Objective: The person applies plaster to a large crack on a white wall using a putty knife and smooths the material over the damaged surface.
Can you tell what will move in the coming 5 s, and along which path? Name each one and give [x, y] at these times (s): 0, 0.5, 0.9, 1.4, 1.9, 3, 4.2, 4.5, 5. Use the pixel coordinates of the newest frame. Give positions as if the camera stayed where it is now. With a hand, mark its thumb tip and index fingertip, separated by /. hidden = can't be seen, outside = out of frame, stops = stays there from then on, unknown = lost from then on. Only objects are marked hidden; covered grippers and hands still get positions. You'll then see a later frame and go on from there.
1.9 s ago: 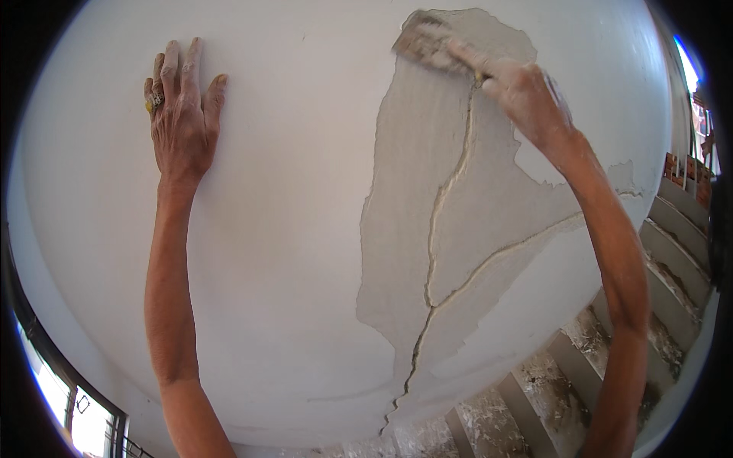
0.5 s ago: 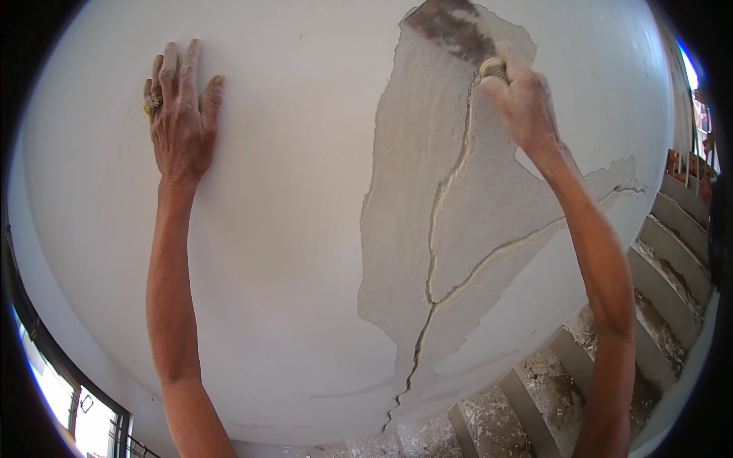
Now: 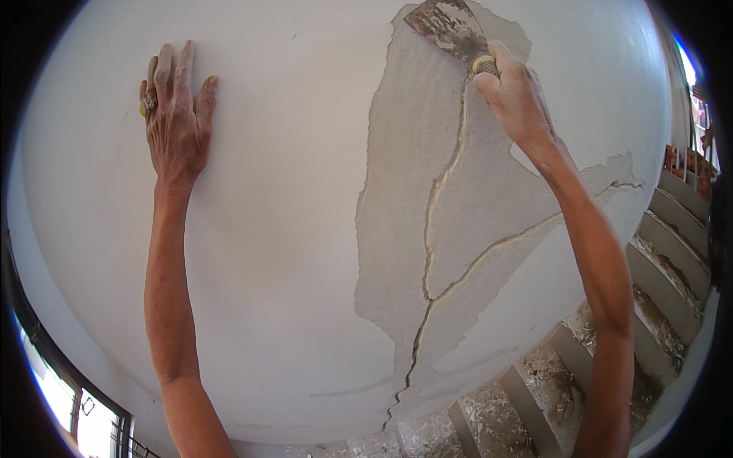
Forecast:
metal putty knife with yellow-gray handle: [472, 48] [465, 63] [434, 314] hidden hidden [459, 374] [461, 425] [419, 374] [382, 339]
right hand: [481, 77]/[490, 69] [474, 93]/[478, 85] [451, 330]/[452, 322] [462, 457]/[465, 452] outside/[467, 457] [460, 403]/[464, 370] [456, 443]/[459, 423] [424, 403]/[444, 366] [403, 388]/[430, 349]

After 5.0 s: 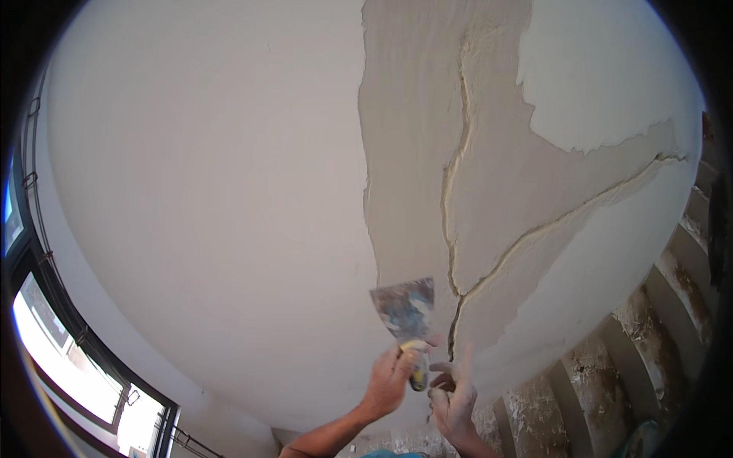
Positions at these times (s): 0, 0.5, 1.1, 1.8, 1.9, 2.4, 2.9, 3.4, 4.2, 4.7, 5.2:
metal putty knife with yellow-gray handle: [411, 334] [348, 147] [345, 110] [350, 110] [353, 115] [366, 101] [358, 71] [354, 65] [536, 335] [533, 377] [547, 270]
left hand: [413, 348]/[420, 346] [348, 168]/[363, 182] [346, 121]/[359, 147] [357, 123]/[367, 139] [362, 129]/[371, 137] [381, 113]/[387, 124] [369, 86]/[379, 97] [371, 75]/[376, 88] [525, 349]/[524, 343] [522, 391]/[519, 385] [371, 263]/[359, 229]
right hand: [434, 385]/[465, 346] [471, 434]/[477, 424] [477, 431]/[482, 422] [480, 432]/[484, 422] [480, 432]/[484, 422] [482, 434]/[486, 424] [484, 435]/[488, 424] [486, 436]/[490, 424] [497, 429]/[501, 411] [500, 417]/[507, 390] [528, 326]/[543, 287]

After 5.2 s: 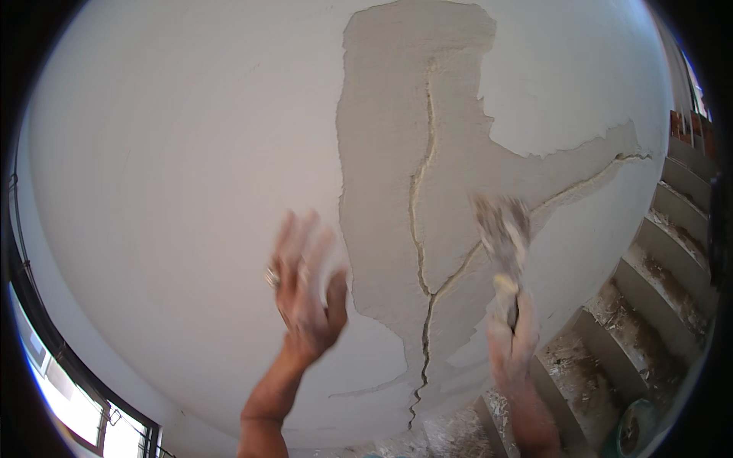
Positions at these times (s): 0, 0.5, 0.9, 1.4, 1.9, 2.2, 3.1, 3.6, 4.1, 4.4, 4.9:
metal putty knife with yellow-gray handle: [507, 263] [410, 94] [396, 93] [406, 86] [396, 90] [400, 87] [401, 91] [408, 161] [494, 327] [509, 262] [470, 171]
left hand: [340, 267]/[327, 236] [351, 146]/[336, 91] stops
right hand: [495, 316]/[506, 279] [438, 163]/[430, 91] [430, 155]/[412, 85] [431, 154]/[412, 80] [429, 156]/[410, 80] [429, 157]/[409, 80] [452, 151]/[417, 95] [452, 206]/[428, 156] [496, 363]/[493, 336] [508, 313]/[521, 261] [479, 226]/[481, 165]

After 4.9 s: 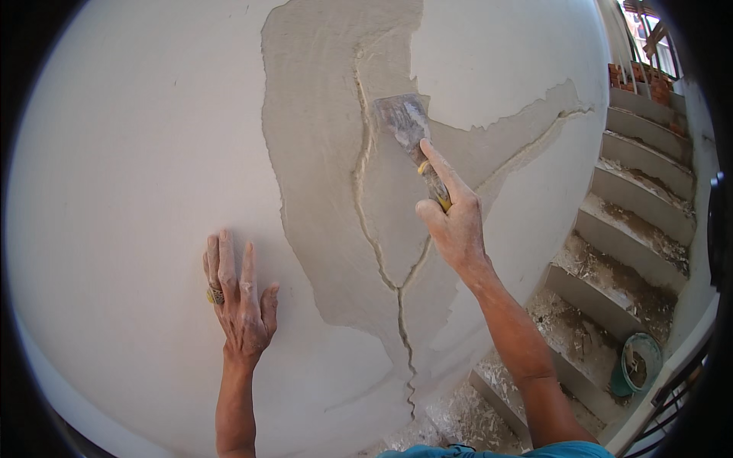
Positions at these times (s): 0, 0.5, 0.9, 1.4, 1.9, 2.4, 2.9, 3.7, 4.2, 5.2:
metal putty knife with yellow-gray handle: [418, 155] [417, 141] [415, 132] [416, 132] [418, 121] [414, 98] [415, 88] [418, 142] [418, 129] [420, 106]
right hand: [436, 209]/[428, 147] [434, 195]/[427, 133] [435, 187]/[426, 123] [437, 184]/[426, 122] [437, 175]/[428, 112] [433, 158]/[423, 100] [431, 140]/[424, 83] [433, 195]/[429, 131] [435, 182]/[428, 119] [439, 161]/[432, 101]

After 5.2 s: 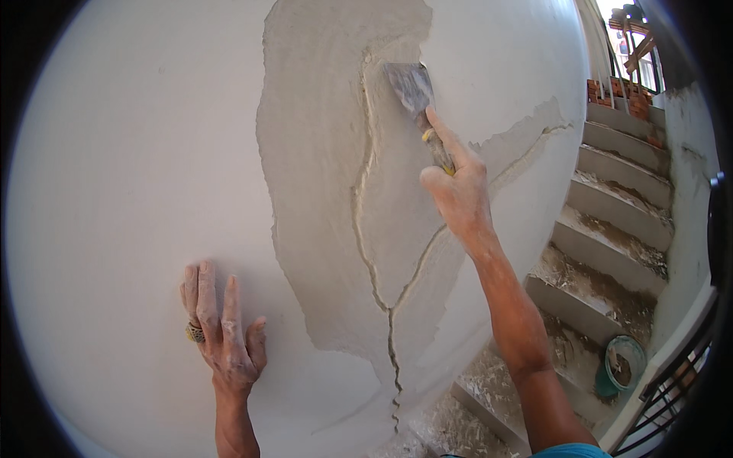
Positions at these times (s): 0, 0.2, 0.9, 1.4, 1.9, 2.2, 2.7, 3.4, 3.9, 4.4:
metal putty knife with yellow-gray handle: [421, 120] [422, 118] [430, 88] [427, 108] [425, 97] [424, 90] [428, 99] [433, 113] [426, 179] [426, 156]
right hand: [439, 178]/[433, 115] [439, 174]/[432, 113] [446, 148]/[437, 93] [446, 156]/[438, 98] [444, 156]/[433, 98] [443, 150]/[433, 94] [441, 152]/[434, 96] [441, 174]/[438, 110] [439, 229]/[436, 163] [443, 212]/[437, 146]

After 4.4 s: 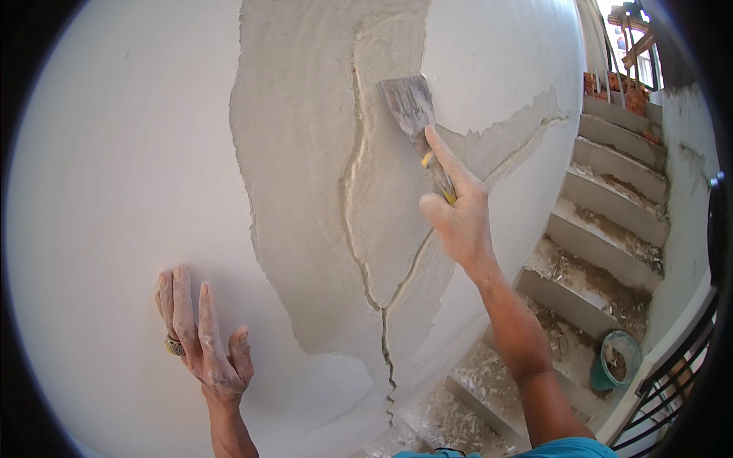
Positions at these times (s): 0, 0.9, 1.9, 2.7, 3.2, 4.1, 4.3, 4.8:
metal putty knife with yellow-gray handle: [421, 144] [425, 134] [427, 87] [428, 82] [439, 72] [430, 78] [438, 46] [428, 171]
right hand: [441, 204]/[434, 134] [443, 193]/[433, 122] [442, 152]/[434, 87] [449, 146]/[437, 83] [457, 130]/[447, 71] [445, 130]/[438, 69] [447, 113]/[443, 53] [443, 225]/[441, 155]

